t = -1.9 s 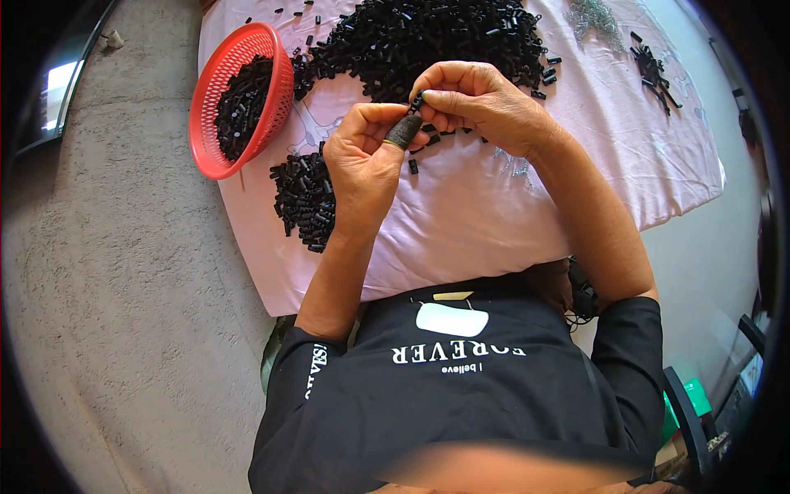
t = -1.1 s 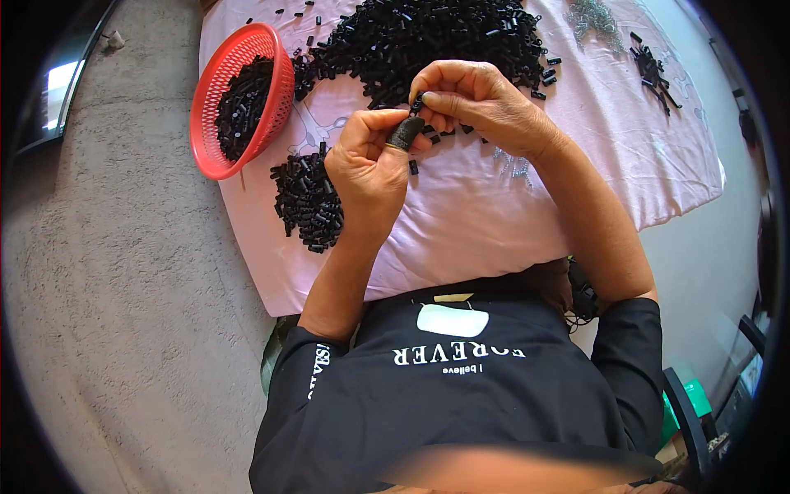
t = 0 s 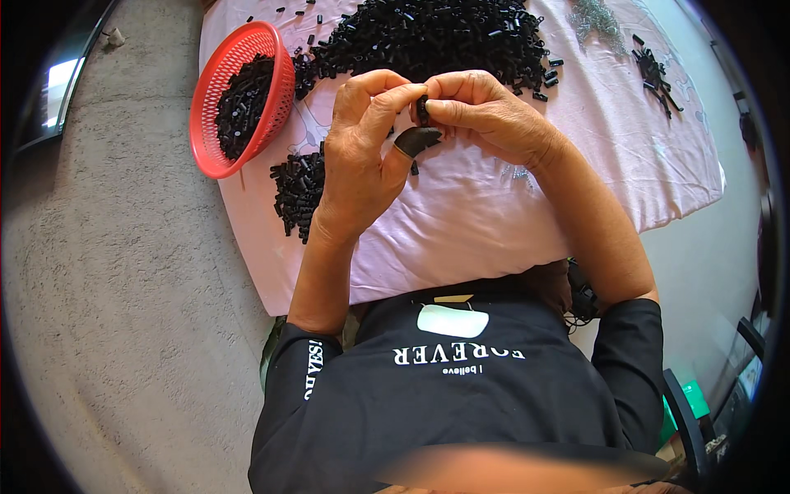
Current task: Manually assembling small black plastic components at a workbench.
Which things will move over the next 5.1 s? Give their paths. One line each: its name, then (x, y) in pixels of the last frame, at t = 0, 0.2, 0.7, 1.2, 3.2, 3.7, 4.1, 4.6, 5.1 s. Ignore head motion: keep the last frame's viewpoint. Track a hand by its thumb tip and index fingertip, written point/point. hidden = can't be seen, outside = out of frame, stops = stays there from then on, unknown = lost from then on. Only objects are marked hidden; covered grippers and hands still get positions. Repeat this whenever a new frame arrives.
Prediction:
small black plastic connector: (422, 110) (423, 111) (422, 114) (386, 109) hidden hidden hidden hidden hidden
small black plastic connector: hidden hidden hidden hidden hidden (437, 64) (433, 72) (429, 90) (424, 110)
left hand: (425, 128)/(424, 89) (429, 128)/(427, 89) (417, 125)/(421, 96) (382, 124)/(380, 98) (465, 169)/(487, 155) (467, 166)/(478, 151) (444, 163)/(457, 145) (408, 140)/(420, 124) (407, 130)/(413, 117)

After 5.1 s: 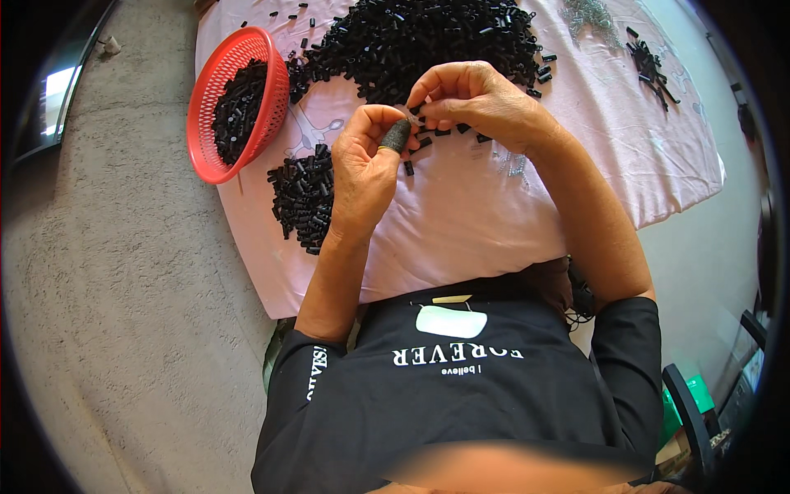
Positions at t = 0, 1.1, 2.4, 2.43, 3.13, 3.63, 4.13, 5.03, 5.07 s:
small black plastic connector: (417, 110) (417, 110) (423, 113) (423, 113) (421, 117) (422, 104) (425, 93) (438, 62) (439, 60)
left hand: (401, 131)/(407, 117) (407, 131)/(414, 114) (406, 134)/(403, 117) (407, 135)/(403, 116) (393, 122)/(392, 115) (370, 142)/(381, 129) (403, 141)/(421, 127) (392, 111)/(404, 98) (389, 110)/(402, 96)
right hand: (423, 114)/(410, 108) (424, 117)/(410, 105) (433, 113)/(418, 111) (432, 114)/(418, 112) (426, 112)/(418, 116) (427, 100)/(419, 103) (429, 86)/(422, 89) (445, 58)/(433, 58) (446, 57)/(434, 57)

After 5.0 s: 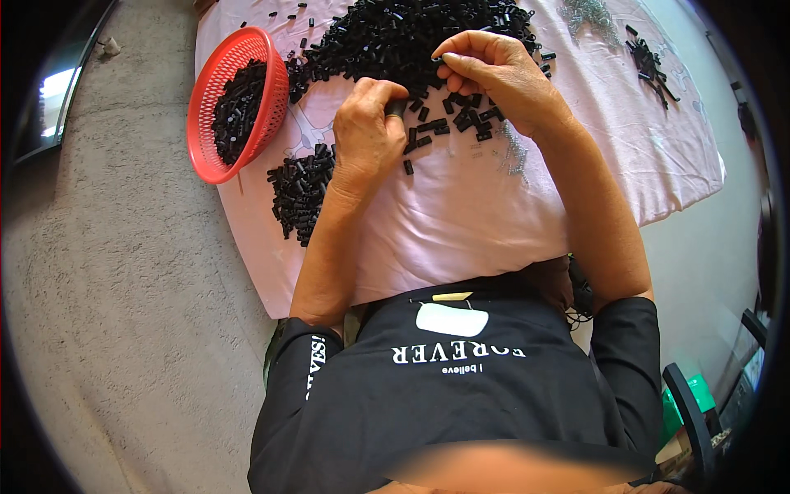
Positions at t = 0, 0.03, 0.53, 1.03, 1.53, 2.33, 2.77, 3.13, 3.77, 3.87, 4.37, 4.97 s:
small black plastic connector: (438, 61) (439, 59) (437, 62) (432, 71) (432, 73) (430, 77) (425, 87) (423, 90) stops
left hand: (393, 109)/(404, 97) (390, 109)/(402, 95) (386, 108)/(400, 92) (388, 114)/(398, 101) (390, 117)/(399, 105) (394, 122)/(396, 114) (395, 115)/(402, 95) stops
right hand: (445, 57)/(434, 57) (446, 56)/(434, 56) (444, 58)/(432, 58) (438, 65)/(427, 65) (437, 68)/(426, 68) (436, 71)/(426, 73) (431, 79)/(422, 83) (428, 82)/(419, 84) (428, 85)/(417, 86) stops

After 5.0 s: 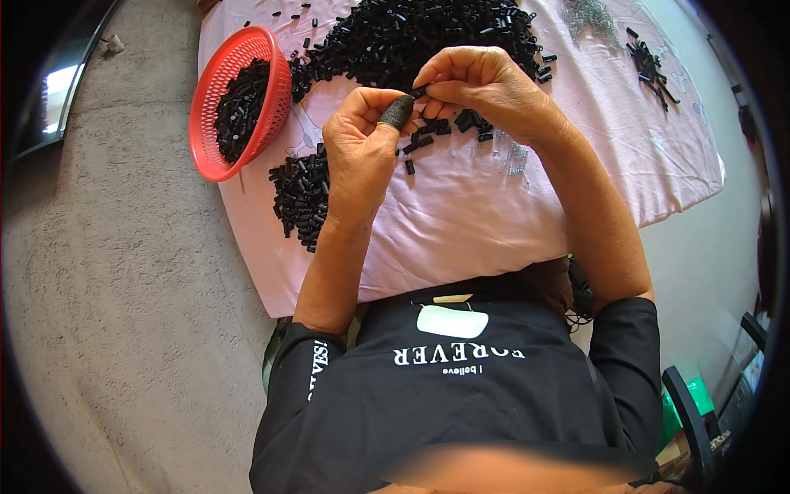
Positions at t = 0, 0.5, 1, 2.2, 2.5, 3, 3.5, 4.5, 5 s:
small black plastic connector: (420, 91) (418, 90) (419, 90) (419, 94) (420, 92) (419, 95) (425, 107) (323, 152) hidden
left hand: (403, 105)/(406, 97) (404, 108)/(406, 101) (400, 110)/(404, 100) (419, 114)/(407, 100) (414, 112)/(410, 102) (416, 115)/(406, 90) (419, 123)/(425, 87) (318, 169)/(317, 146) (370, 140)/(378, 122)
right hand: (427, 88)/(415, 86) (428, 86)/(415, 83) (428, 83)/(414, 81) (429, 84)/(411, 84) (429, 83)/(413, 83) (428, 86)/(411, 82) (428, 95)/(414, 81) (440, 65)/(431, 65) (434, 68)/(430, 74)

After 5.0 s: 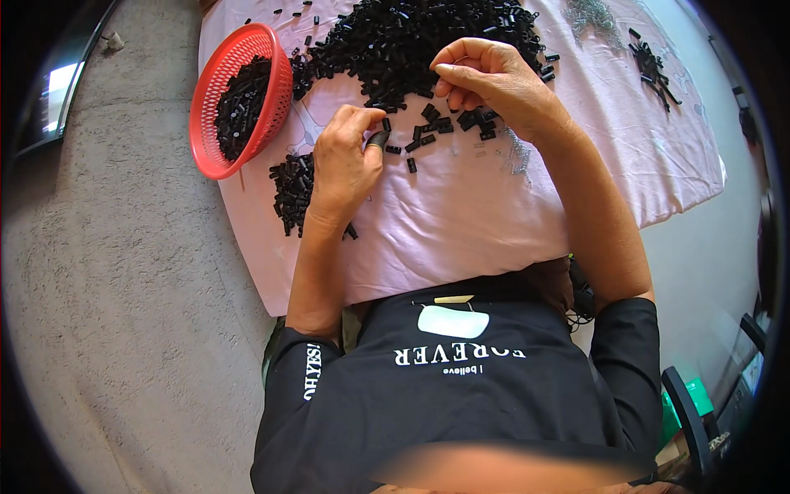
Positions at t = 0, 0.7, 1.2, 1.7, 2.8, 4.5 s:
small black plastic connector: (386, 125) (419, 112) (436, 70) (429, 84) (422, 94) (428, 79)
left hand: (372, 137)/(380, 119) (409, 132)/(421, 104) (423, 160)/(448, 143) (401, 134)/(414, 115) (403, 108)/(407, 97) (390, 124)/(401, 109)
right hand: (438, 66)/(433, 72) (424, 105)/(419, 98) (440, 65)/(433, 65) (435, 79)/(427, 78) (430, 92)/(422, 89) (434, 77)/(425, 73)

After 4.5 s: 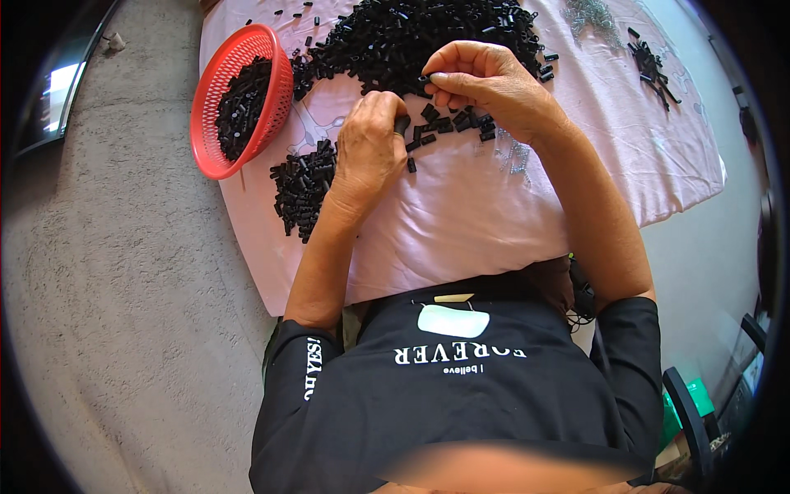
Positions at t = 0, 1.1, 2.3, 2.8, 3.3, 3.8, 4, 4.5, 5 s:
small black plastic connector: (426, 79) (419, 92) (421, 96) (424, 99) (426, 98) (426, 107) (431, 113) (435, 108) (323, 144)
left hand: (390, 125)/(400, 110) (404, 111)/(403, 95) (403, 129)/(410, 105) (416, 124)/(414, 112) (419, 121)/(415, 87) (412, 136)/(426, 90) (416, 136)/(430, 98) (424, 126)/(435, 94) (322, 157)/(319, 135)
right hand: (432, 77)/(424, 74) (429, 84)/(420, 83) (430, 87)/(418, 89) (432, 89)/(415, 88) (429, 87)/(411, 76) (429, 99)/(408, 78) (433, 102)/(415, 85) (440, 102)/(419, 88) (440, 62)/(427, 61)

